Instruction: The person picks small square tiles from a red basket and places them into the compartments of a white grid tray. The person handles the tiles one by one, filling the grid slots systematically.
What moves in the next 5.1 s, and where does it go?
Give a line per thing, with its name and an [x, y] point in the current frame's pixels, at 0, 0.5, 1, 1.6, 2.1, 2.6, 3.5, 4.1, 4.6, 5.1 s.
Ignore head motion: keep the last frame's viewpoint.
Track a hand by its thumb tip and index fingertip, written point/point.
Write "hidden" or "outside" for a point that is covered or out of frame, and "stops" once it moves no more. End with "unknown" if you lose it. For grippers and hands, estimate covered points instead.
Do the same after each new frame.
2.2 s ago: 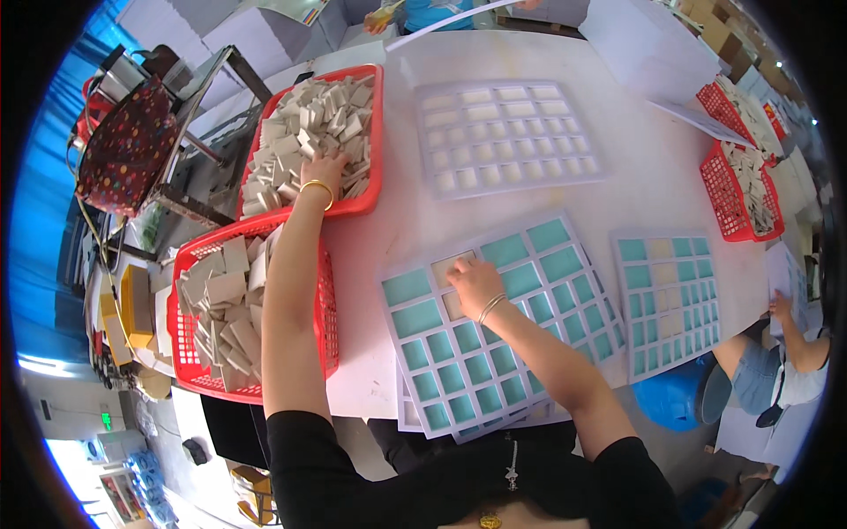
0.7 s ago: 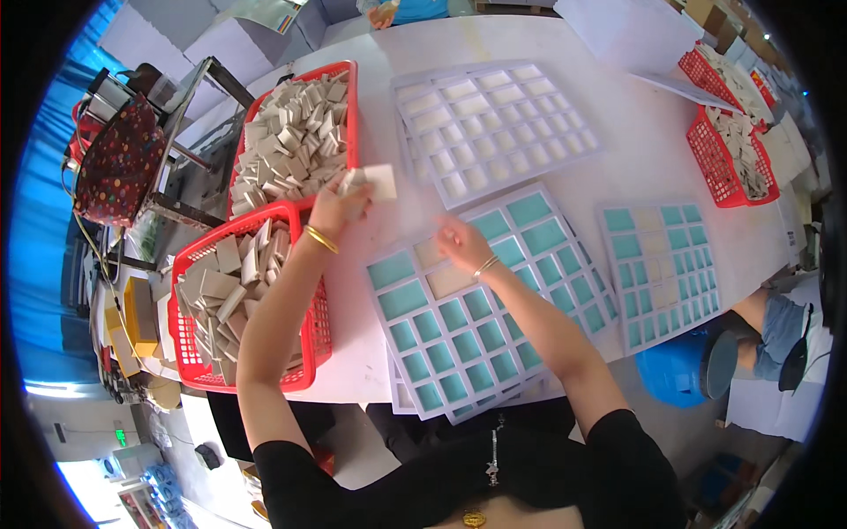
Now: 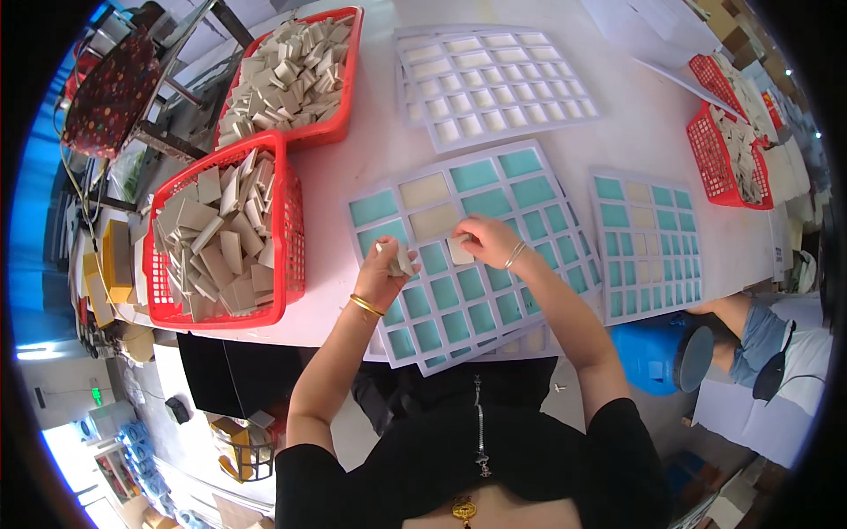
white grid tray with teal compartments: [466, 249] [466, 249] [466, 249] [466, 249] [466, 249] [466, 249] [466, 249] [465, 248] [612, 238] [657, 237]
bunch of small beige tiles: [398, 259] [425, 266] [416, 269] [433, 273] [420, 260] [434, 258] [432, 258] [432, 258] [432, 258] hidden
left hand: [392, 238]/[393, 239] [417, 245]/[430, 245] [406, 248]/[415, 249] [418, 251]/[427, 246] [418, 257]/[411, 245] [425, 255]/[424, 246] [402, 274]/[412, 257] [372, 308]/[356, 294] [527, 300]/[522, 268] [480, 291]/[486, 265]
right hand: [466, 246]/[460, 237] [434, 264]/[432, 244] [478, 279]/[481, 272] [438, 279]/[439, 258] [451, 283]/[449, 277] [452, 295]/[454, 294] [469, 295]/[464, 274] [579, 254]/[593, 243] [712, 262]/[716, 261] [673, 229]/[690, 219]

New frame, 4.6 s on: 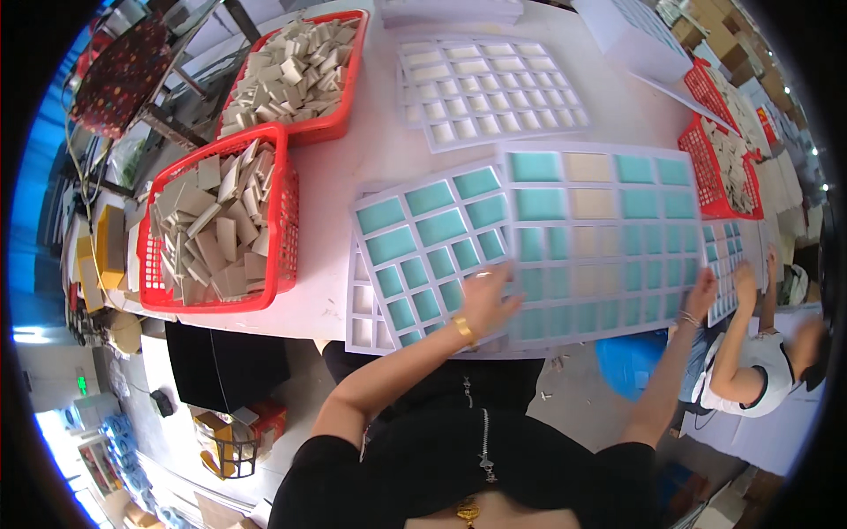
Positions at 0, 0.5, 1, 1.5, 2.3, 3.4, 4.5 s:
white grid tray with teal compartments: [602, 242] [648, 239] stops
large beige tile: hidden hidden hidden hidden [372, 238] [419, 176] [434, 198]
large beige tile: hidden hidden hidden hidden hidden [495, 224] [464, 224]
left hand: [516, 299]/[511, 267] [469, 285]/[476, 259] [250, 212]/[226, 194] [247, 199]/[239, 156] [356, 247]/[374, 218] [417, 195]/[422, 172] [414, 217]/[421, 205]
right hand: [702, 270]/[707, 270] [662, 236]/[680, 226] [556, 209]/[566, 180] [541, 234]/[544, 213] [417, 222]/[399, 215] [508, 229]/[510, 220] [482, 221]/[487, 207]

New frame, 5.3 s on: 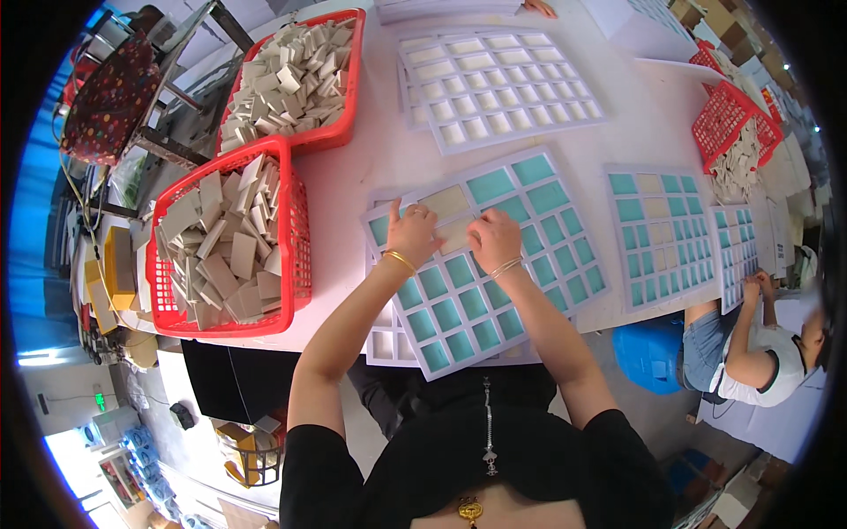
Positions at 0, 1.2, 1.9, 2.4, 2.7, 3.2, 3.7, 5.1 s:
bunch of small beige tiles: hidden hidden hidden hidden hidden [380, 125] [430, 272] [435, 278]
left hand: [439, 239]/[433, 222] [322, 113]/[316, 99] [328, 123]/[328, 110] [332, 120]/[330, 116] [337, 117]/[328, 100] [367, 116]/[377, 98] [439, 257]/[435, 249] [421, 265]/[442, 255]
right hand: [476, 234]/[472, 225] [470, 259]/[461, 247] [471, 264]/[461, 248] [470, 262]/[461, 247] [472, 264]/[463, 247] [462, 248]/[458, 230] [484, 259]/[483, 246] [467, 270]/[469, 256]

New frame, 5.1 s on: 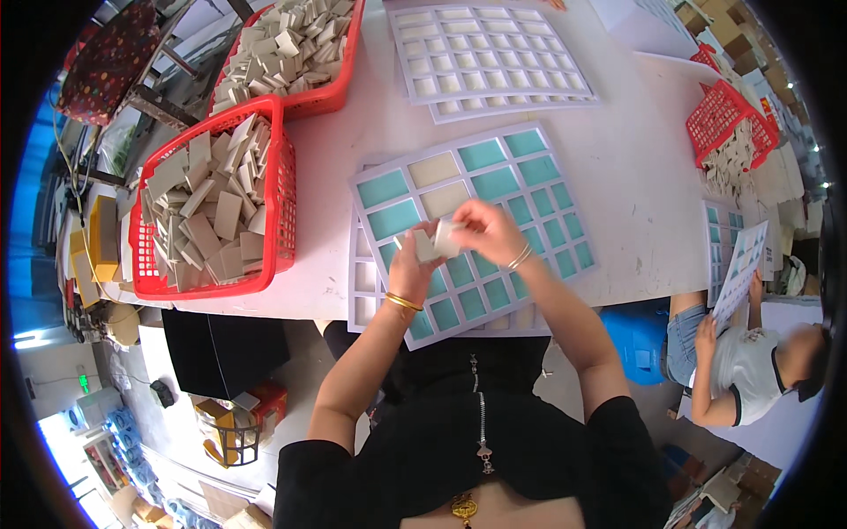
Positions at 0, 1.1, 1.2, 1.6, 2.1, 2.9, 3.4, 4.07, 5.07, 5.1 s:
white grid tray with teal compartments: [472, 230] [472, 230] [472, 230] [472, 230] [472, 230] [472, 230] [470, 230] [495, 217] [657, 235] [657, 235]
bunch of small beige tiles: [421, 245] [422, 259] [425, 267] [432, 271] [464, 269] [463, 269] [468, 272] [468, 272] hidden hidden
small beige tile: hidden [486, 246] [490, 259] [487, 260] [488, 260] [495, 262] [499, 263] [499, 263] hidden hidden
left hand: [407, 230]/[429, 222] [412, 240]/[428, 247] [413, 245]/[429, 255] [430, 256]/[428, 253] [462, 264]/[461, 254] [441, 289]/[456, 277] [386, 302]/[379, 267] [400, 299]/[388, 272] [244, 207]/[232, 183] [235, 207]/[220, 179]
right hand: [454, 236]/[457, 222] [491, 246]/[489, 234] [493, 255]/[490, 245] [491, 258]/[487, 249] [488, 262]/[490, 257] [488, 270]/[490, 270] [580, 230]/[591, 222] [631, 256]/[630, 246] [563, 179]/[579, 160] [538, 171]/[553, 149]

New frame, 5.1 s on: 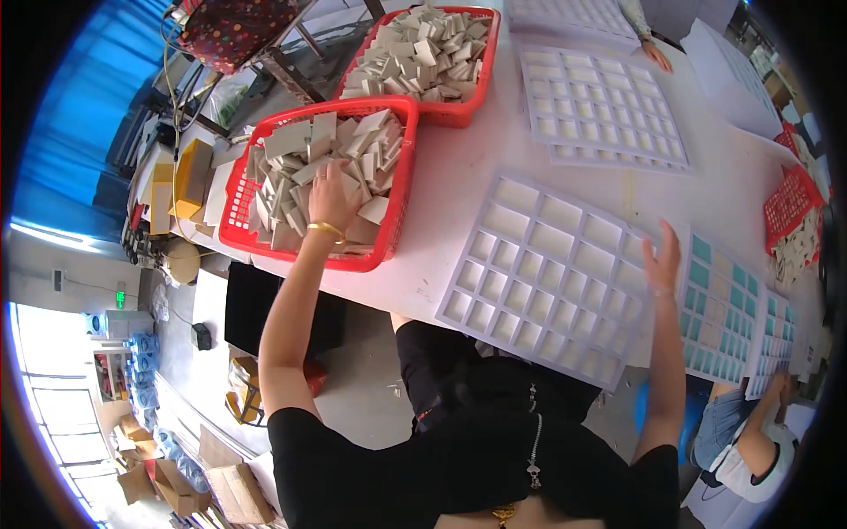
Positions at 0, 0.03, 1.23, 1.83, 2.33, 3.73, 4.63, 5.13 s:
large beige tile: hidden hidden [498, 225] [538, 249] stops
large beige tile: hidden hidden [535, 186] [574, 216] [571, 223] [537, 220] stops
bunch of small beige tiles: hidden hidden hidden hidden hidden hidden [398, 70] [539, 233]
left hand: [360, 192]/[354, 167] [349, 190]/[341, 160] [493, 215]/[496, 192] [511, 245]/[521, 244] [493, 240]/[510, 235] [465, 122]/[470, 117] [411, 78]/[411, 66] [523, 243]/[535, 229]
right hand: [649, 241]/[666, 226] [629, 228]/[646, 210] [547, 194]/[554, 171] [581, 218]/[588, 208] [580, 222]/[583, 216] [535, 243]/[531, 233] [533, 244]/[531, 237] [548, 219]/[550, 207]

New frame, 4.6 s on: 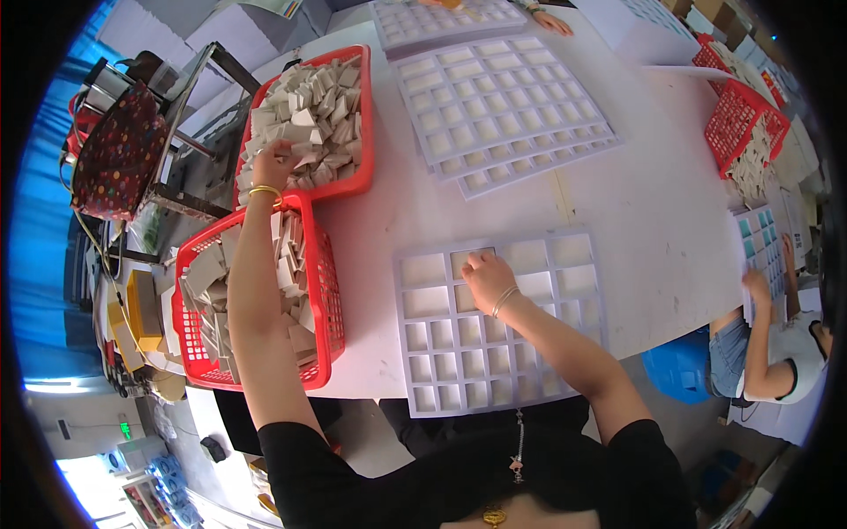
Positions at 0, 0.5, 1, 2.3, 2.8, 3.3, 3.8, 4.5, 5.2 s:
white grid tray: [500, 321] [500, 321] [500, 321] [500, 321] [500, 321] [500, 321] [500, 321] [501, 320] [687, 268]
bunch of small beige tiles: [282, 155] [473, 283] [454, 323] [448, 329] [473, 345] [470, 359] [472, 359] [471, 358] hidden
small beige tile: hidden hidden hidden hidden [486, 332] [500, 357] [495, 357] [496, 355] hidden
left hand: [298, 158]/[293, 144] [461, 299]/[468, 282] [451, 326]/[448, 313] [444, 330]/[437, 321] [466, 340]/[463, 330] [469, 349]/[469, 343] [467, 357]/[472, 353] [412, 360]/[395, 342] [496, 246]/[482, 226]
right hand: [475, 282]/[472, 275] [477, 268]/[476, 253] [495, 317]/[496, 306] [476, 326]/[472, 323] [497, 336]/[493, 329] [510, 347]/[505, 344] [503, 353]/[504, 355] [595, 323]/[611, 301] [702, 237]/[720, 222]

